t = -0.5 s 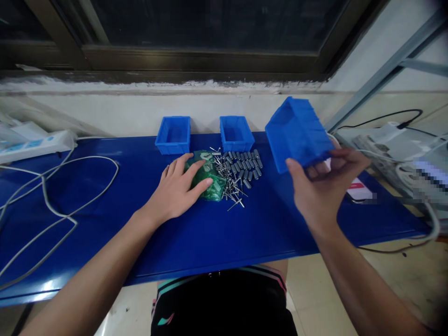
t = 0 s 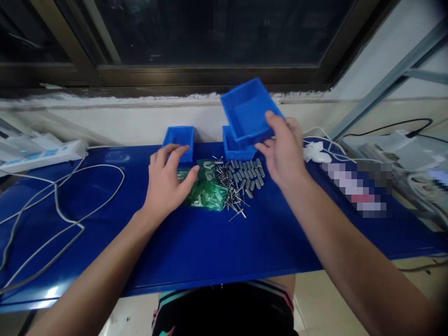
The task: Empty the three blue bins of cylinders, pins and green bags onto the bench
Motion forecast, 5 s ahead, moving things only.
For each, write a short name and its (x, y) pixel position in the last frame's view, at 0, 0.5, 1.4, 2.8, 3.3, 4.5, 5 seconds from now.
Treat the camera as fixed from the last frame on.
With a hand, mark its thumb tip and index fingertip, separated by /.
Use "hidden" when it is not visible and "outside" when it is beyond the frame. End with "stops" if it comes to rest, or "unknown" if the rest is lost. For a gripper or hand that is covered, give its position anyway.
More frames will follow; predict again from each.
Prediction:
blue plastic bin: (251, 112) (210, 107) (213, 137) (211, 146) stops
small green plastic bag: (208, 170) (208, 170) (208, 170) (208, 170) hidden hidden (204, 178)
left hand: (198, 167)/(190, 148) (207, 142)/(206, 140) (203, 154)/(204, 152) (205, 161)/(203, 149) (206, 172)/(209, 169) (195, 177)/(197, 176) (194, 175)/(198, 176)
right hand: (267, 113)/(277, 126) (232, 122)/(239, 134) (239, 152)/(242, 153) (233, 154)/(235, 149) (211, 176)/(213, 176) (201, 190)/(208, 189) (199, 193)/(207, 191)

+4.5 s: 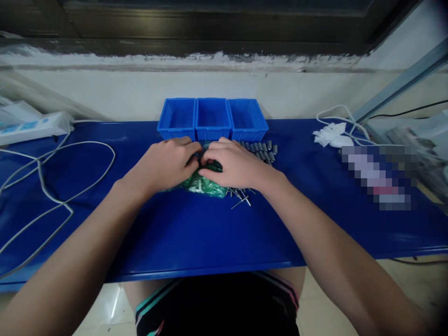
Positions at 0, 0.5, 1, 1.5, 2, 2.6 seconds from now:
small green plastic bag: hidden (203, 160) (204, 156) (201, 136) (196, 125) (203, 136)
left hand: (193, 158)/(197, 157) (193, 157)/(197, 157) (201, 142)/(200, 143) (211, 141)/(197, 146) (202, 127)/(193, 135) (200, 123)/(196, 109)
right hand: (201, 173)/(208, 173) (198, 177)/(207, 174) (210, 151)/(210, 156) (210, 128)/(206, 122) (202, 134)/(199, 129) (219, 138)/(197, 125)

